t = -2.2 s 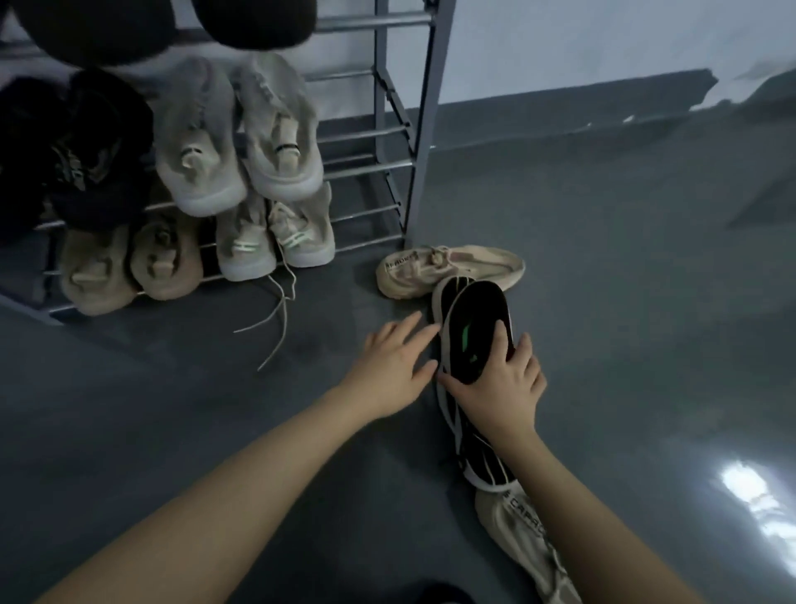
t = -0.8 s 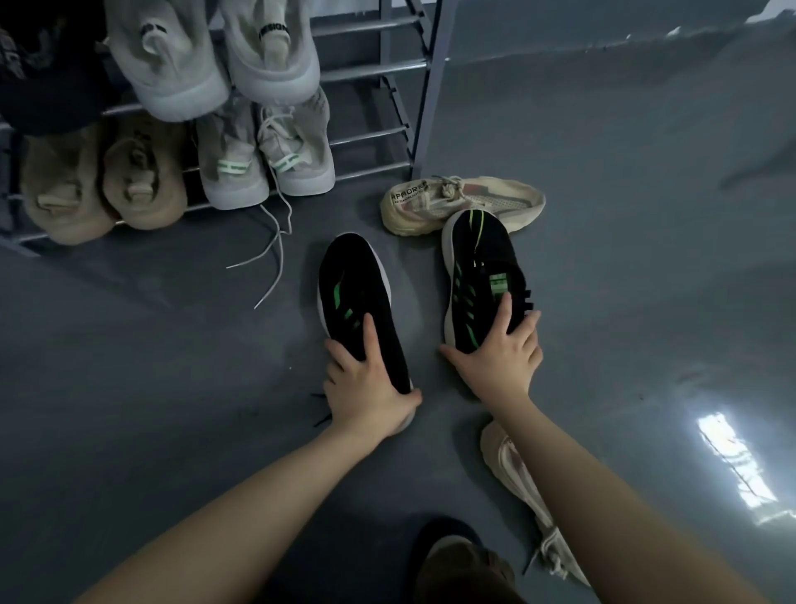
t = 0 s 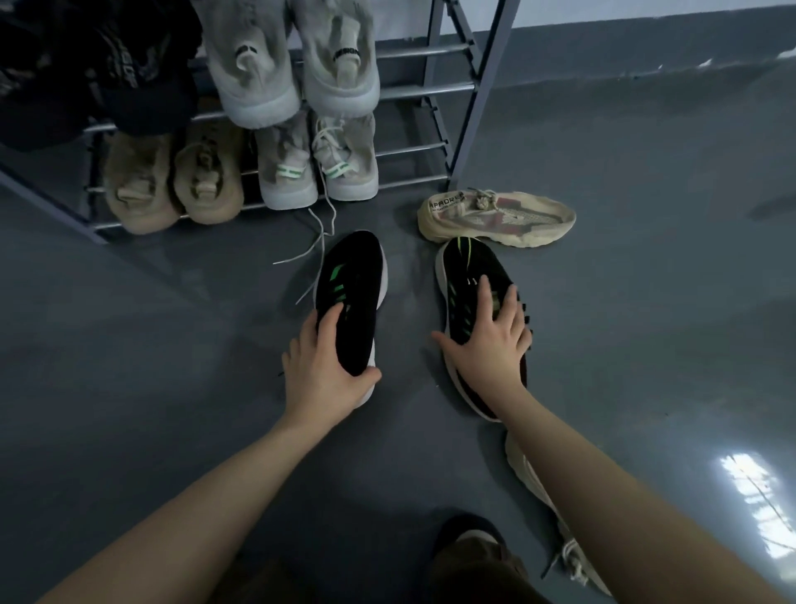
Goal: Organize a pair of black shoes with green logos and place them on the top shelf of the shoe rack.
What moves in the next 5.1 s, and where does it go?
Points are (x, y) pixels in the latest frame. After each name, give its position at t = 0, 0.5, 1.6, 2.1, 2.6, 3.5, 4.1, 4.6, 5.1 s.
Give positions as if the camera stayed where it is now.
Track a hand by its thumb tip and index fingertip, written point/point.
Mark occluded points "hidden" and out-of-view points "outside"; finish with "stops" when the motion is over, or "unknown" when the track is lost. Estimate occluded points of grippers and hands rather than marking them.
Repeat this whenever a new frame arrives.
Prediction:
black shoe with green logo: (350, 311) (339, 287) (273, 335) (274, 341) (245, 355) hidden hidden hidden hidden
black shoe with green logo: (480, 321) (458, 317) (360, 345) (358, 334) (331, 315) hidden hidden hidden hidden
left hand: (373, 370)/(338, 305) (361, 339)/(325, 281) (298, 409)/(252, 347) (324, 422)/(271, 353) (296, 426)/(240, 355) unknown
right hand: (436, 329)/(489, 277) (433, 343)/(459, 267) (335, 390)/(357, 313) (359, 407)/(369, 345) (334, 396)/(346, 333) unknown

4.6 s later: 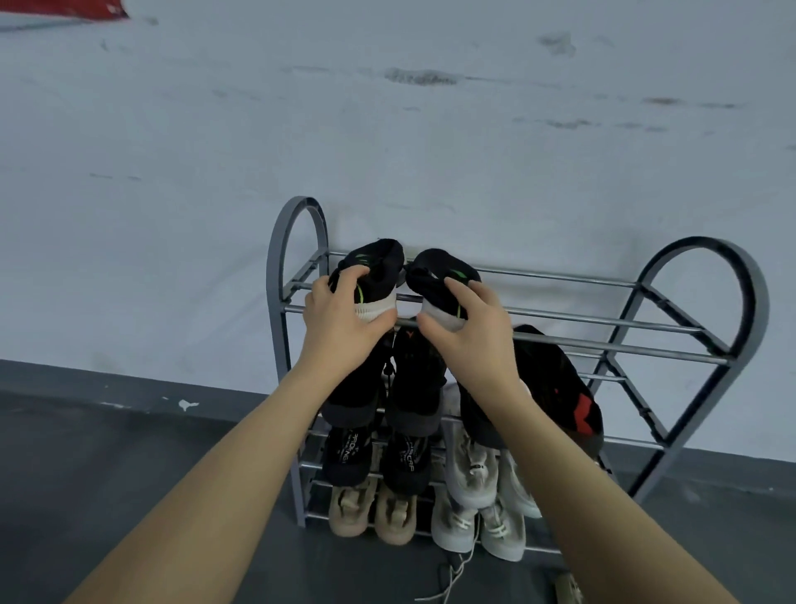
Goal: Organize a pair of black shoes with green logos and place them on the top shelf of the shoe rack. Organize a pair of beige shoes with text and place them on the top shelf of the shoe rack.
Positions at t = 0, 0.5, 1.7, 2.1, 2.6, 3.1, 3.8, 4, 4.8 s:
beige shoe with text: (570, 590) (570, 590) (570, 590) (570, 590) outside outside outside outside outside
left hand: (396, 309)/(367, 264) (388, 310)/(364, 266) outside/(632, 603) outside outside outside outside outside outside
right hand: (418, 311)/(442, 277) (406, 307)/(420, 282) outside outside outside outside outside outside outside

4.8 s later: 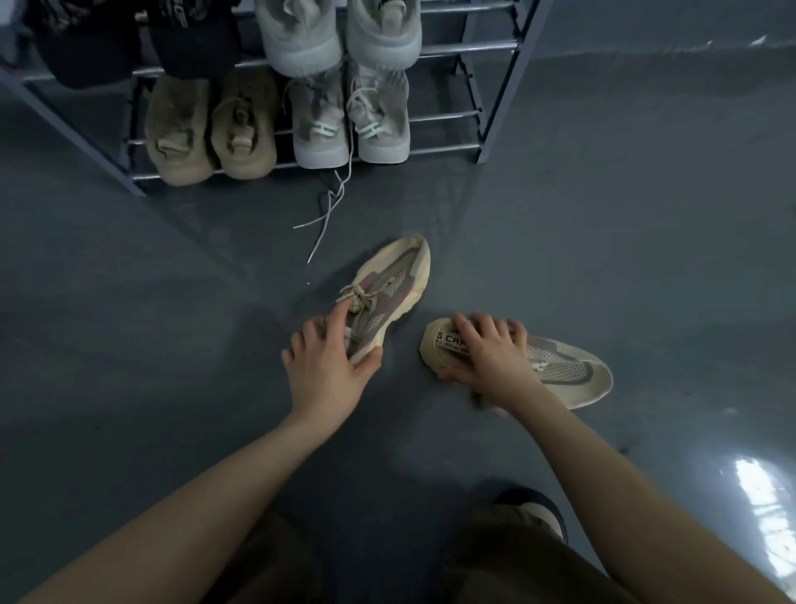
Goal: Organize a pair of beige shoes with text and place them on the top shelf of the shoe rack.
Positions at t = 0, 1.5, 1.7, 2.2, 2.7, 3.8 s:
beige shoe with text: (379, 303) (363, 283) (361, 266) hidden hidden hidden
beige shoe with text: (516, 364) (438, 303) (445, 277) outside hidden hidden
left hand: (379, 349)/(344, 299) (389, 362)/(360, 292) (394, 342)/(356, 271) (435, 189)/outside unknown
right hand: (440, 371)/(459, 315) (414, 372)/(437, 315) (420, 346)/(441, 286) (479, 141)/outside unknown

